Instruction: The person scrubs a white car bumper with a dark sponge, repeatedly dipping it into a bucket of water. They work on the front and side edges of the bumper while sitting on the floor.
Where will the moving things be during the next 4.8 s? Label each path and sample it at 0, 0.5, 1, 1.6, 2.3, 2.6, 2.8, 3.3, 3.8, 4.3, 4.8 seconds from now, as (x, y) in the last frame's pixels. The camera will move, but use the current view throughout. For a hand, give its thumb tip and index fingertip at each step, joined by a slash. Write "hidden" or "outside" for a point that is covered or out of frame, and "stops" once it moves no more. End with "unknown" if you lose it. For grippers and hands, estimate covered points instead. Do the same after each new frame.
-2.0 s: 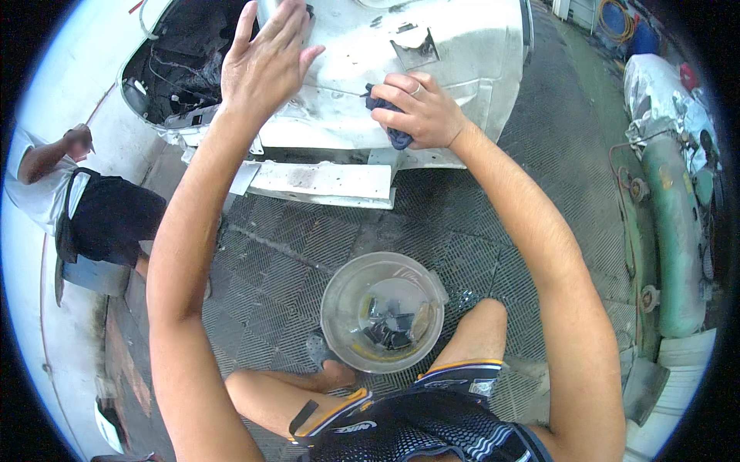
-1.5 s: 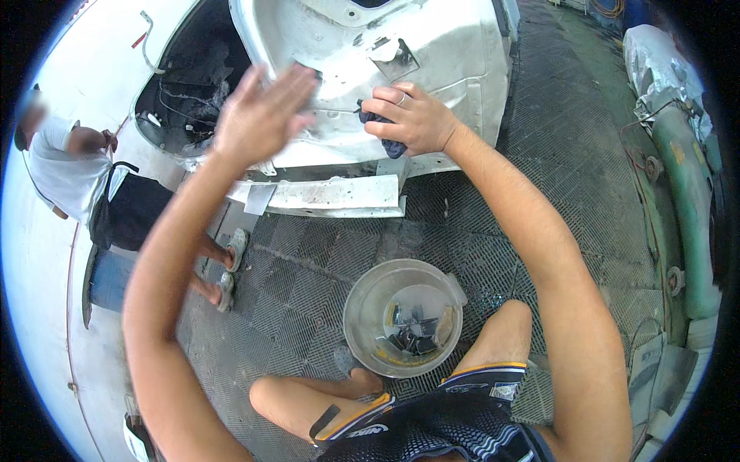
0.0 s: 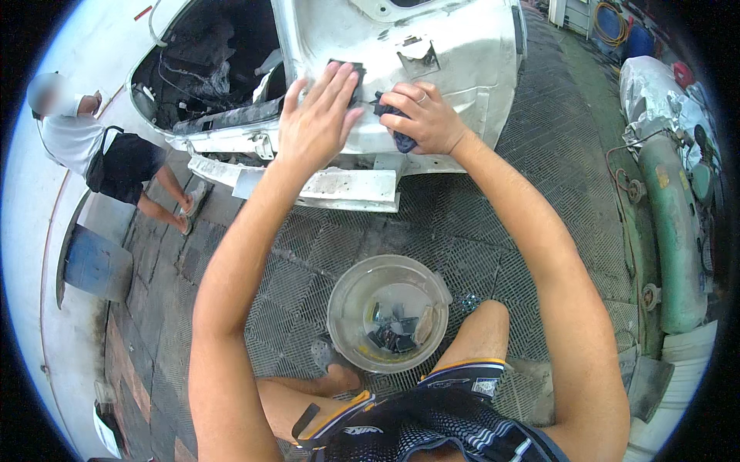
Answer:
dark blue rag: (394, 122) (391, 126) (397, 227) (412, 326) (413, 303) (422, 307) (405, 291) (384, 302) (380, 268) (431, 250) (471, 242)
black sanding sponge: (348, 80) (377, 69) (358, 188) (348, 258) (389, 256) (395, 253) (373, 251) (368, 246) (387, 233) (421, 185) (469, 113)
left hand: (355, 106)/(361, 71) (354, 89)/(375, 60) (331, 257)/(332, 247) (344, 261)/(347, 253) (383, 262)/(386, 253) (386, 257)/(390, 245) (371, 251)/(376, 241) (367, 246)/(370, 239) (372, 244)/(386, 241) (414, 236)/(424, 233) (460, 143)/(487, 127)
right hand: (399, 135)/(384, 120) (395, 133)/(382, 120) (393, 230)/(391, 214) (415, 335)/(419, 319) (405, 307)/(419, 294) (422, 293)/(426, 294) (417, 273)/(410, 282) (404, 288)/(390, 283) (368, 279)/(375, 252) (418, 247)/(426, 239) (462, 234)/(469, 230)

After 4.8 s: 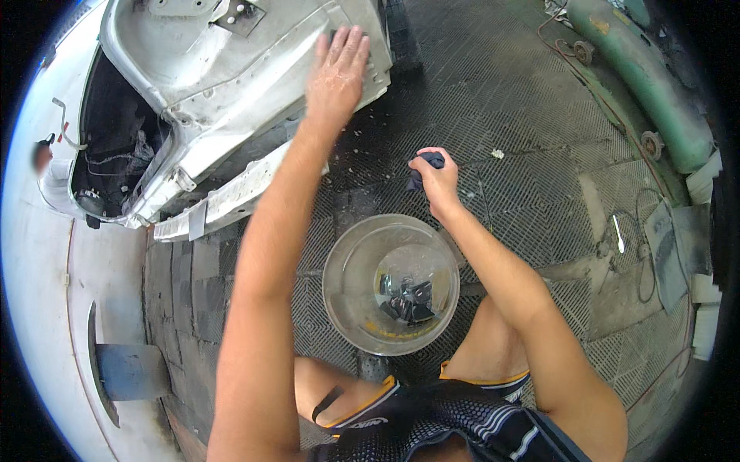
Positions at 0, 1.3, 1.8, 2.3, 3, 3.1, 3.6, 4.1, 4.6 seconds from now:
dark blue rag: (425, 166) (398, 203) (397, 199) (395, 200) (391, 202) (398, 200) (402, 199) (402, 197) (392, 199)
black sanding sponge: (338, 38) (246, 131) (335, 68) (325, 81) (254, 100) (253, 102) (252, 111) (224, 143) (235, 148)
left hand: (347, 71)/(362, 40) (288, 152)/(252, 126) (341, 113)/(341, 78) (323, 120)/(332, 87) (292, 129)/(269, 96) (334, 105)/(320, 64) (254, 105)/(234, 124) (233, 117)/(236, 142) (184, 156)/(198, 138)
right hand: (412, 162)/(417, 155) (381, 214)/(400, 197) (380, 208)/(400, 192) (376, 209)/(396, 193) (375, 211)/(396, 193) (379, 209)/(400, 192) (383, 206)/(404, 194) (386, 203)/(405, 196) (379, 206)/(396, 193)

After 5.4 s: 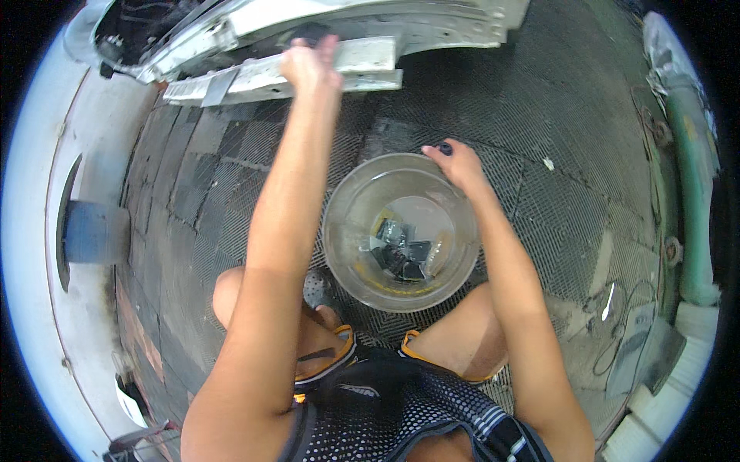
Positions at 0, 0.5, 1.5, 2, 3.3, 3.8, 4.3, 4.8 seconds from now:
dark blue rag: (445, 149) (425, 180) (396, 173) (259, 15) outside outside outside outside
black sanding sponge: (310, 36) (305, 60) (278, 60) hidden hidden (302, 15) (290, 38) hidden
left hand: (297, 43)/(296, 42) (290, 66)/(299, 58) (268, 64)/(280, 62) (264, 22)/(275, 15) (259, 24)/(256, 23) (293, 16)/(302, 11) (274, 27)/(302, 8) (292, 17)/(303, 11)
right hand: (427, 149)/(446, 143) (411, 179)/(414, 172) (391, 151)/(395, 153) (261, 13)/(239, 15) outside/(287, 3) outside/(277, 1) outside outside

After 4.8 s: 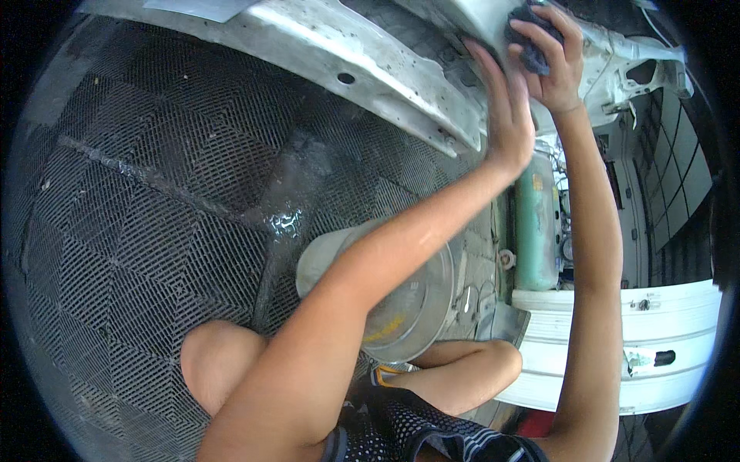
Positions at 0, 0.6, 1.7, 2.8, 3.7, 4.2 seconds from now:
dark blue rag: (532, 39) (531, 43) (534, 46) hidden (519, 66) (521, 65)
left hand: (505, 65)/(459, 29) (469, 29)/outside outside outside outside outside
right hand: (513, 49)/(521, 30) (512, 47)/(516, 25) (513, 50)/(521, 27) outside (498, 59)/(509, 45) (499, 64)/(510, 48)

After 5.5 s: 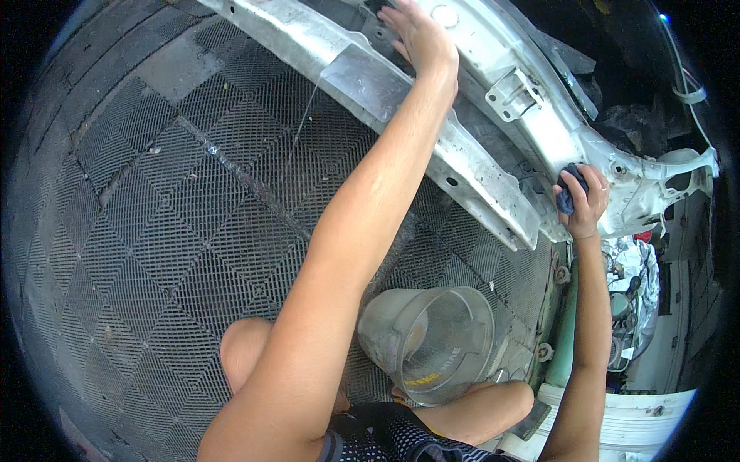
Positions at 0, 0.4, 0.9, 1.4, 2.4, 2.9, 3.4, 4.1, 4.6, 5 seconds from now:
dark blue rag: (571, 188) (569, 188) (565, 188) (385, 126) (519, 256) (522, 264) (518, 245) (493, 112) outside outside
black sanding sponge: (388, 14) (387, 7) (360, 14) (240, 149) (287, 140) (287, 141) (290, 140) (307, 128) (295, 124) (304, 123)
thin gray rectangular sheet: (365, 81) (365, 81) (365, 81) (364, 83) (514, 218) (515, 219) (518, 217) (476, 95) outside outside
left hand: outside (373, 11)/(377, 9) (343, 12)/(350, 11) (224, 132)/(233, 130) (281, 135)/(277, 135) (286, 137)/(279, 137) (287, 136)/(283, 135) (306, 128)/(301, 125) (290, 122)/(287, 121) (297, 121)/(294, 121)
right hand: (556, 178)/(564, 166) (554, 182)/(564, 170) (549, 183)/(561, 170) (374, 136)/(401, 99) (521, 260)/(529, 237) (520, 268)/(534, 243) (516, 261)/(524, 238) outside outside outside

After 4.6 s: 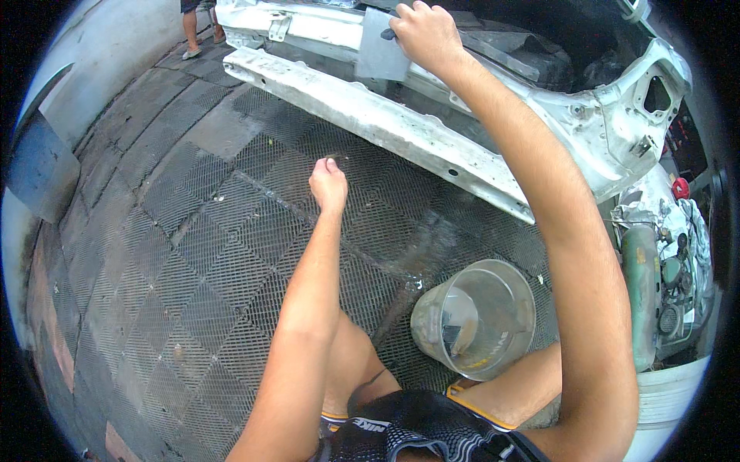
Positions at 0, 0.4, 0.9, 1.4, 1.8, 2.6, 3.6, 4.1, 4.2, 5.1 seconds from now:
dark blue rag: (390, 33) (392, 24) (406, 20) (421, 18) (417, 11) (419, 5) (437, 318) (485, 309) (479, 313) (476, 318)
black sanding sponge: (334, 161) (340, 158) (334, 161) (336, 162) (338, 161) (329, 161) (333, 172) (331, 32) (341, 23) (337, 19)
thin gray rectangular sheet: (383, 46) (389, 46) (386, 27) (383, 9) (376, 4) (369, 6) stops
left hand: (330, 159)/(327, 159) (335, 157)/(333, 158) (328, 161)/(328, 163) (331, 161)/(331, 163) (332, 161)/(331, 163) (328, 162)/(330, 164) (345, 171)/(338, 166) (343, 28)/(335, 29) (352, 17)/(341, 19) (350, 17)/(337, 20)
right hand: (401, 34)/(405, 31) (397, 29)/(399, 12) outside (424, 22)/(414, 12) (423, 19)/(421, 11) (422, 21)/(421, 6) (438, 312)/(444, 304) (482, 308)/(472, 301) (476, 313)/(467, 307) (470, 317)/(461, 311)

